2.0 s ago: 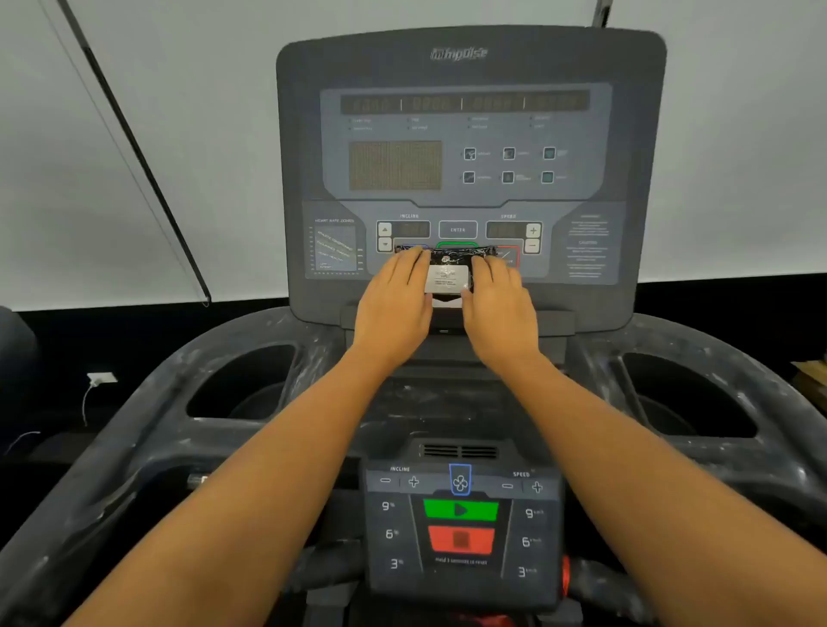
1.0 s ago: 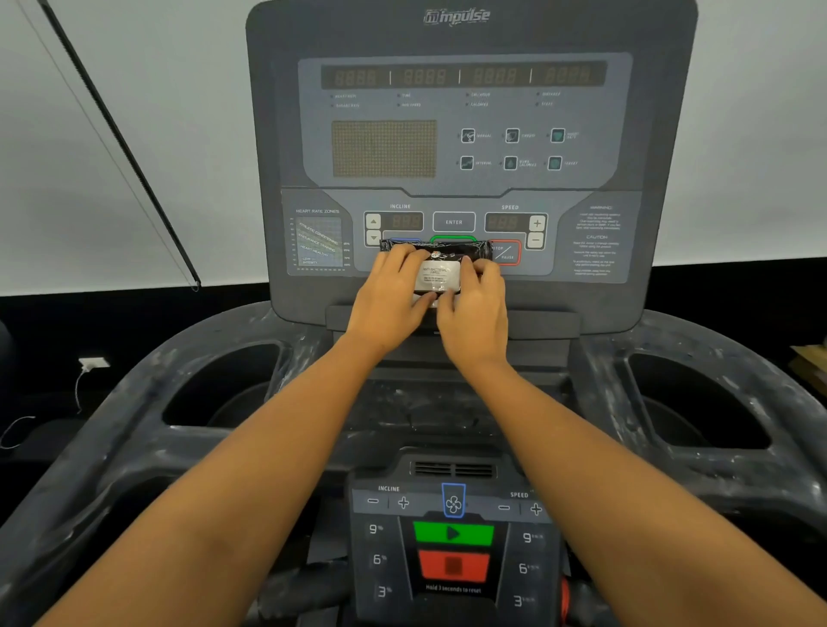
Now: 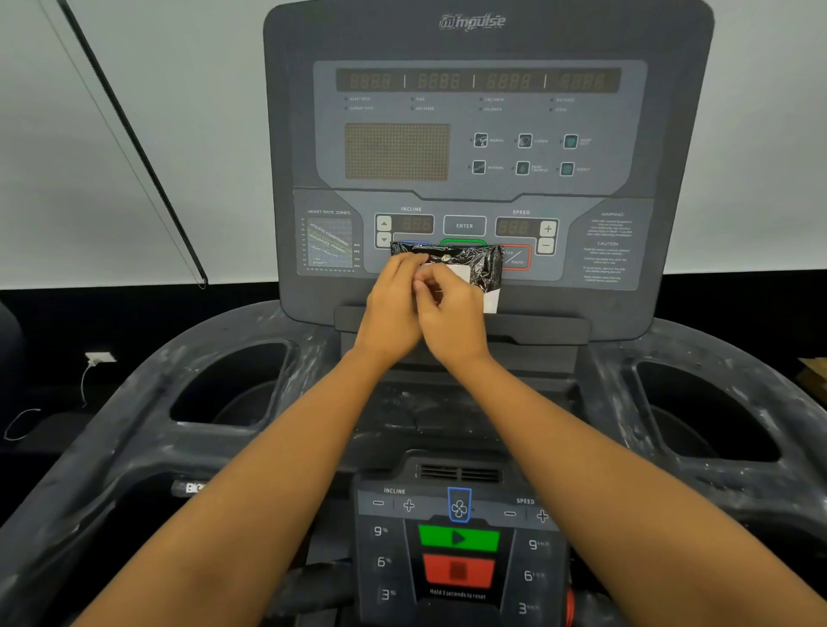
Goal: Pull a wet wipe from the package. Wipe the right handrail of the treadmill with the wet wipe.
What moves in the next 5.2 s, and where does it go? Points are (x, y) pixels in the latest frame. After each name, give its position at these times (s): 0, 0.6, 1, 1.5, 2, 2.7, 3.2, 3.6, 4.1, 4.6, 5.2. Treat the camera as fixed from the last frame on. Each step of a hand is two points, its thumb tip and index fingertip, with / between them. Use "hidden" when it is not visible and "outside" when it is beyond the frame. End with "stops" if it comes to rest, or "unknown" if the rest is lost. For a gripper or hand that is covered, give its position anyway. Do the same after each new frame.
white wet wipe: hidden hidden hidden (455, 267) (477, 268) (469, 294) (463, 312) (467, 296) (467, 282) (414, 349) (402, 416)
left hand: (428, 290)/(429, 262) (423, 284)/(419, 265) (438, 294)/(433, 254) (436, 298)/(430, 252) (435, 303)/(432, 252) (435, 298)/(430, 253) (448, 278)/(444, 273) (468, 252)/(471, 263) (404, 223)/(416, 235) (300, 230)/(325, 236) (244, 278)/(242, 284)
right hand: (422, 286)/(414, 289) (449, 282)/(451, 272) (451, 290)/(453, 279) (480, 241)/(475, 246) (468, 270)/(469, 256) (476, 327)/(466, 276) (483, 251)/(474, 280) (467, 246)/(463, 240) (493, 244)/(491, 243) (412, 313)/(438, 338) (449, 407)/(460, 427)

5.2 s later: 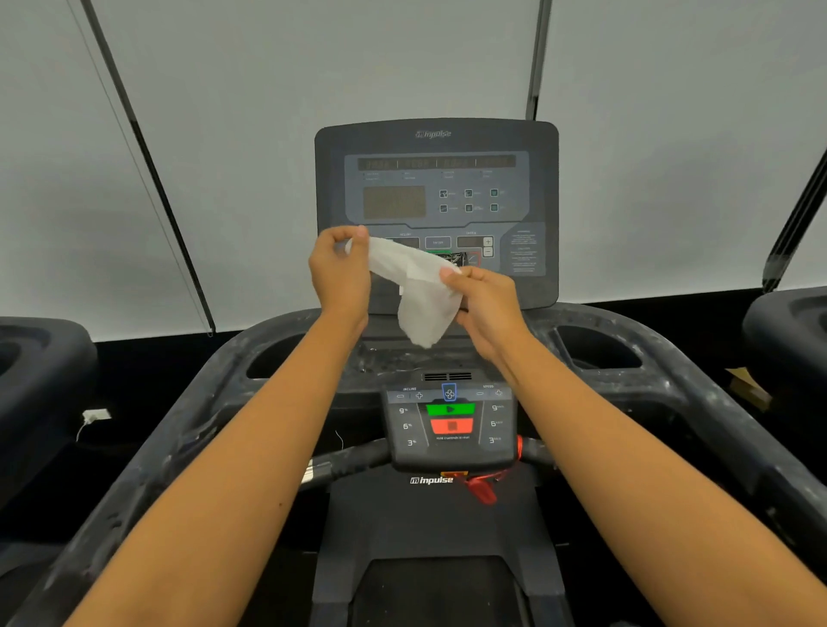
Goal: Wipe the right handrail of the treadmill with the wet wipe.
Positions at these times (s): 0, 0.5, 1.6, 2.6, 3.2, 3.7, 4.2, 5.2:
white wet wipe: (420, 284) (455, 316) (575, 443) outside outside outside outside outside
left hand: (357, 230)/(358, 232) (466, 251)/(459, 241) (600, 393)/(585, 409) outside outside outside outside outside
right hand: (439, 281)/(444, 284) (459, 291)/(463, 296) (610, 416)/(605, 422) outside outside outside outside outside

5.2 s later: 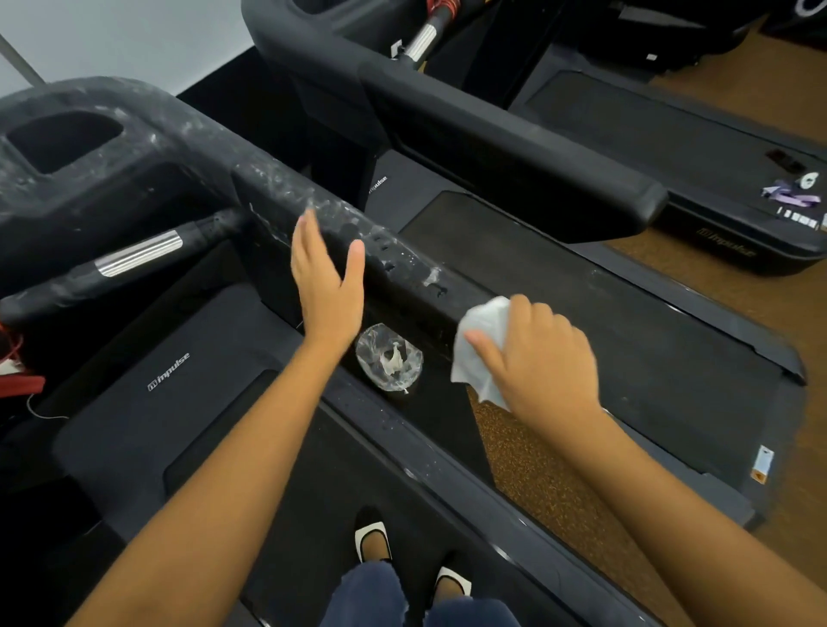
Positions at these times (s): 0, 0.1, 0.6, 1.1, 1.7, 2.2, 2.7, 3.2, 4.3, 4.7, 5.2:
white wet wipe: (486, 349) (487, 348) (485, 349) (484, 347) (478, 345) (430, 307) (505, 359) (476, 343) (508, 353) (499, 333) (487, 322)
left hand: (353, 239)/(310, 210) (366, 234)/(355, 204) (368, 232)/(379, 215) (332, 219)/(338, 195) (327, 222)/(329, 192) (326, 223)/(328, 194) (368, 239)/(373, 214) (355, 241)/(360, 211) (372, 246)/(373, 217) (379, 257)/(375, 224) (353, 243)/(345, 212)
right hand: (474, 329)/(520, 326) (467, 315)/(515, 323) (492, 313)/(528, 338) (493, 299)/(521, 332) (483, 297)/(511, 324) (420, 275)/(472, 297) (523, 308)/(542, 344) (489, 305)/(510, 329) (495, 322)/(527, 319) (444, 292)/(475, 264) (445, 324)/(457, 273)

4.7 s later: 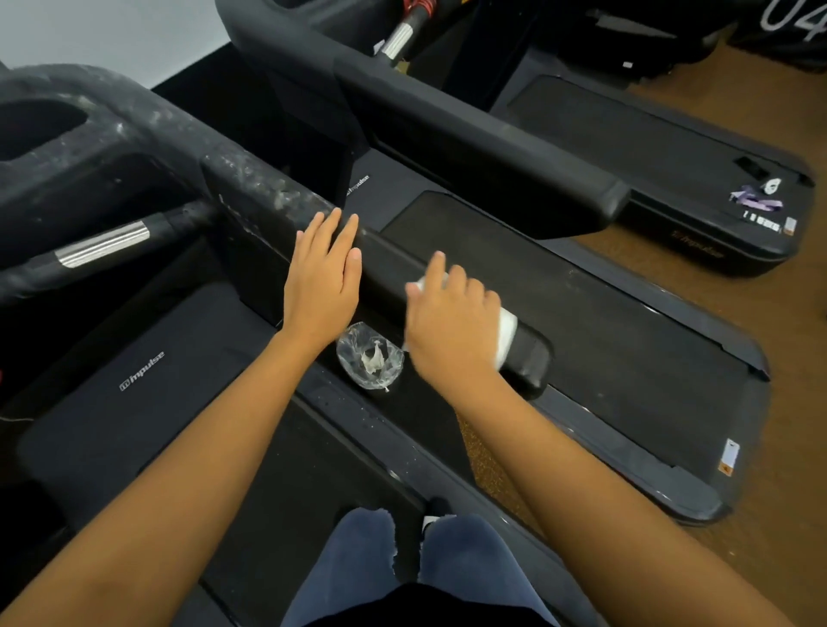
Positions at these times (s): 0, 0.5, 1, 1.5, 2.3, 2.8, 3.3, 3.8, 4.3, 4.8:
white wet wipe: (465, 323) (454, 313) (399, 273) (347, 248) (343, 252) (308, 227) (358, 255) (426, 289) (456, 317) (505, 393)
left hand: (348, 248)/(345, 215) (322, 233)/(316, 203) (302, 222)/(300, 193) (265, 211)/(263, 183) (256, 196)/(256, 168) (241, 198)/(238, 166) (259, 208)/(258, 173) (334, 224)/(336, 195) (357, 245)/(353, 216) (355, 247)/(351, 216)
right hand: (411, 283)/(443, 256) (413, 314)/(426, 265) (340, 256)/(375, 217) (291, 225)/(327, 183) (310, 209)/(337, 219) (260, 187)/(298, 191) (313, 232)/(353, 223) (389, 299)/(418, 257) (440, 369)/(410, 307) (484, 426)/(442, 392)

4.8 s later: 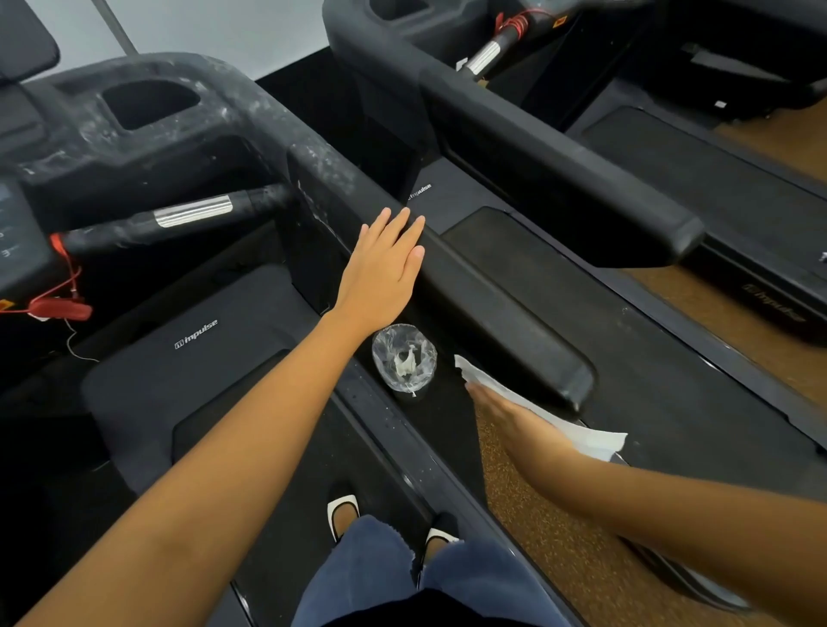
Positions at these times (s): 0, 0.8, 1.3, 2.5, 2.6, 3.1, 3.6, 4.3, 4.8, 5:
white wet wipe: (539, 414) (448, 303) (426, 276) (417, 297) (433, 308) (459, 328) (451, 331) (496, 375) (465, 318) (420, 286)
left hand: (415, 245)/(416, 216) (396, 235)/(399, 206) (367, 206)/(371, 184) (344, 190)/(349, 165) (352, 195)/(356, 170) (388, 224)/(387, 195) (398, 235)/(393, 202) (396, 232)/(395, 200) (387, 222)/(386, 191) (357, 209)/(356, 178)
right hand: (512, 443)/(474, 401) (439, 356)/(407, 315) (412, 327)/(391, 292) (404, 338)/(365, 301) (430, 357)/(393, 316) (449, 375)/(416, 333) (446, 376)/(407, 332) (492, 413)/(444, 374) (456, 369)/(421, 328) (410, 331)/(383, 294)

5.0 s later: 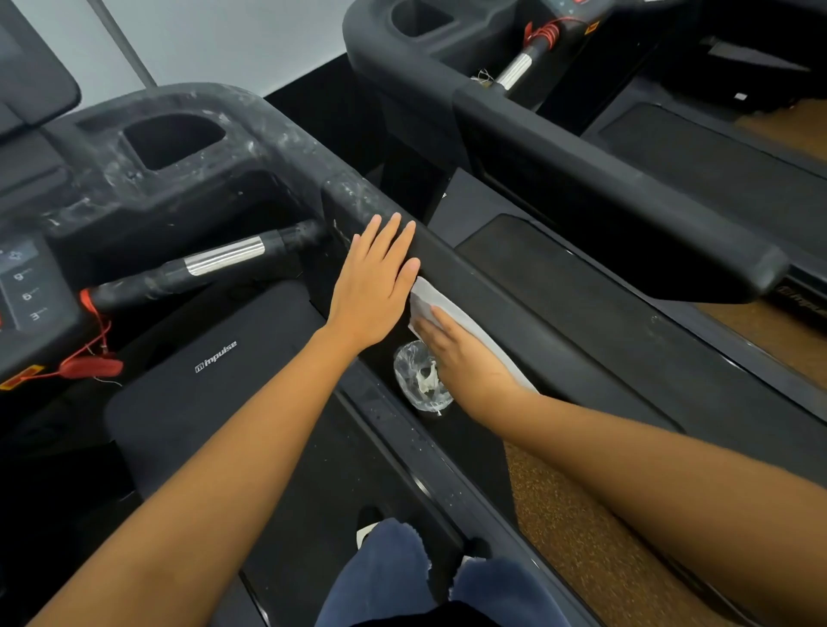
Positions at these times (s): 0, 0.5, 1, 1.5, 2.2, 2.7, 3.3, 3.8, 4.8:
white wet wipe: (468, 330) (428, 271) (429, 263) (409, 248) (369, 216) (350, 202) (359, 212) (357, 223) (385, 253)
left hand: (405, 257)/(401, 221) (374, 228)/(374, 197) (361, 215)/(362, 187) (358, 211)/(364, 185) (302, 216)/(296, 184) (304, 238)/(292, 232) (305, 240)/(291, 229) stops
right hand: (460, 380)/(428, 339) (407, 316)/(378, 258) (387, 238)/(425, 234) (373, 214)/(401, 221) (338, 185)/(371, 188) (308, 172)/(348, 167) (320, 186)/(357, 179) (340, 166)/(358, 180) (378, 300)/(353, 258)

